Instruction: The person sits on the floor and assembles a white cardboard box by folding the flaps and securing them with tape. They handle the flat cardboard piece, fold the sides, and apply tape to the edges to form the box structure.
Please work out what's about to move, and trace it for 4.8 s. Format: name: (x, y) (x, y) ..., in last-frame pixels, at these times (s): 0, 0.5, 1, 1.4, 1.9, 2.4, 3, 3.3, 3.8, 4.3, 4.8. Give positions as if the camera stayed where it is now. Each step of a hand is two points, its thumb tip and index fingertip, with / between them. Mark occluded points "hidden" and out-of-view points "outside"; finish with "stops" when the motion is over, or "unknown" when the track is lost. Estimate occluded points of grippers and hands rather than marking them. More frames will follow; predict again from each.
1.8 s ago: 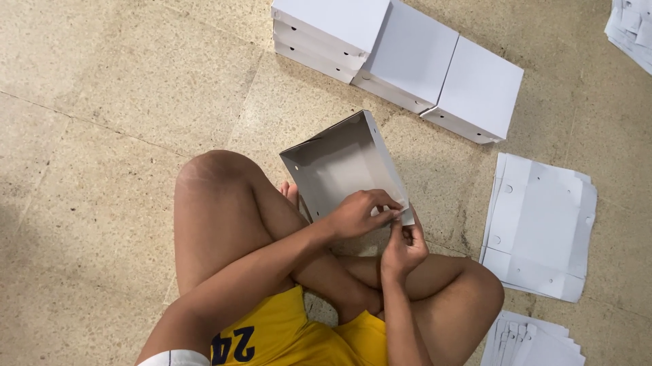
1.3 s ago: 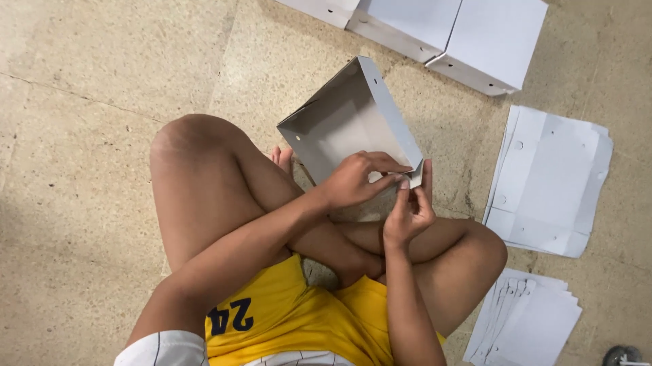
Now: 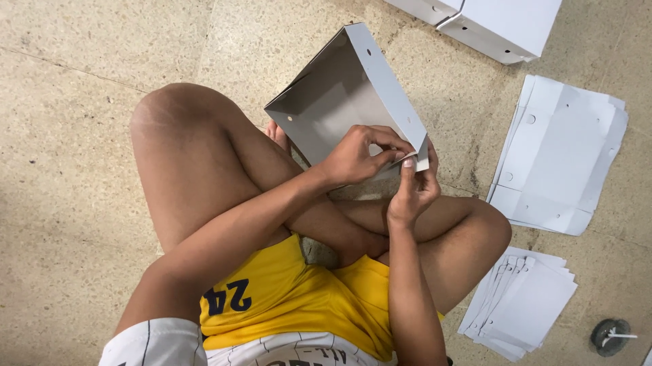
open white cardboard box: (344, 110) (344, 109) (343, 110) (341, 107) (340, 107) (337, 102) (346, 112) (367, 101) (396, 93) (391, 88) (388, 90)
left hand: (403, 153)/(415, 150) (405, 158)/(411, 152) (403, 156)/(409, 151) (400, 148)/(408, 144) (400, 145)/(405, 142) (394, 135)/(399, 133) (393, 160)/(407, 155) (372, 167)/(387, 162) (340, 95)/(330, 75) (319, 117)/(322, 106) (319, 116)/(321, 109)
right hand: (407, 160)/(420, 144) (405, 160)/(411, 148) (404, 167)/(406, 158) (398, 164)/(409, 156) (398, 166)/(406, 165) (395, 164)/(400, 151) (386, 166)/(403, 138) (390, 167)/(398, 139) (381, 163)/(383, 154) (380, 161)/(380, 155) (378, 161)/(380, 160)

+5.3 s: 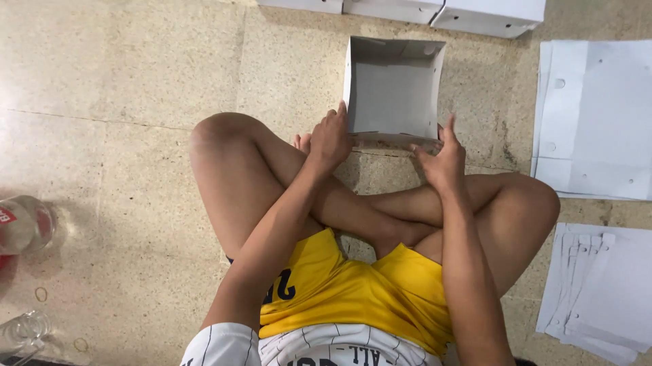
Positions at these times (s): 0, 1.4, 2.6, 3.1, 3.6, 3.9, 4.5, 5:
open white cardboard box: (392, 94) (391, 76) (374, 74) (390, 70) (398, 54) (369, 72) (376, 79) (382, 71)
left hand: (354, 145)/(339, 105) (348, 126)/(327, 75) (341, 101)/(332, 105) (357, 113)/(352, 79) (361, 89)/(332, 59) (350, 86)/(308, 54) (357, 134)/(337, 97) (355, 118)/(345, 97)
right hand: (413, 146)/(452, 117) (419, 132)/(450, 98) (416, 121)/(450, 89) (413, 119)/(421, 94) (421, 111)/(462, 83) (438, 121)/(452, 91) (409, 118)/(421, 95) (409, 109)/(421, 90)

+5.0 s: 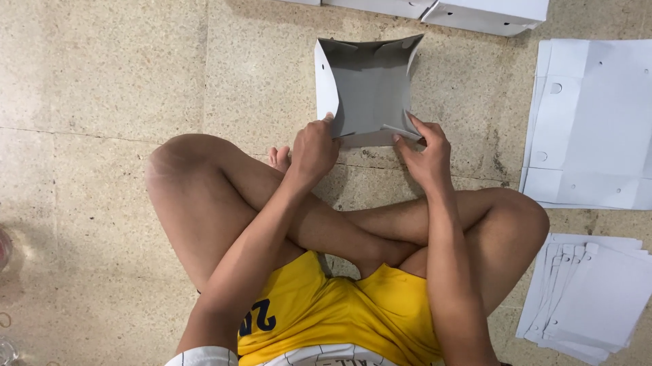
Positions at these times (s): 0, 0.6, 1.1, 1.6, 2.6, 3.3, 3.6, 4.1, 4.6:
open white cardboard box: (367, 94) (371, 73) (356, 93) (370, 93) (346, 80) (369, 95) (368, 99) (367, 101) (372, 82)
left hand: (338, 143)/(327, 119) (346, 121)/(325, 149) (342, 128)/(311, 120) (337, 139)/(330, 110) (334, 115)/(315, 134) (351, 157)/(328, 111) (326, 133)/(329, 117) (333, 136)/(330, 127) (334, 133)/(310, 132)
right hand: (396, 136)/(409, 115) (421, 138)/(412, 130) (406, 143)/(432, 104) (396, 142)/(402, 119) (413, 146)/(394, 153) (395, 153)/(407, 127) (391, 149)/(395, 135) (389, 143)/(396, 122) (395, 158)/(437, 123)

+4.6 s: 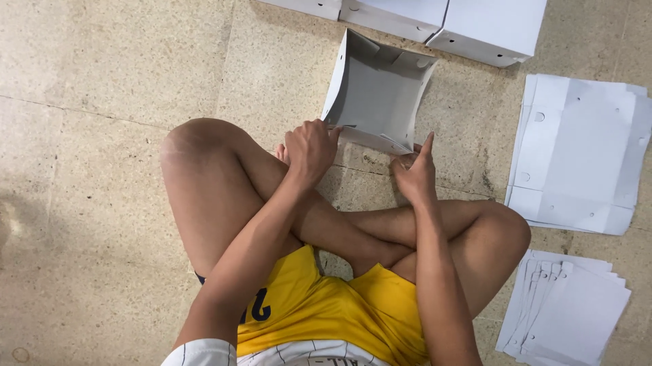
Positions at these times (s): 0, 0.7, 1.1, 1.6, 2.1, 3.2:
open white cardboard box: (377, 94) (379, 110) (375, 105) (320, 72) (308, 60) (308, 60)
left hand: (341, 135)/(317, 133) (345, 161)/(342, 115) (346, 152)/(333, 110) (353, 155)/(351, 119) (364, 171)/(369, 128) (364, 182)/(366, 181)
right hand: (394, 163)/(434, 135) (396, 155)/(415, 133) (390, 152)/(411, 129) (332, 135)/(350, 103) (364, 158)/(379, 131) (501, 291)/(494, 295)

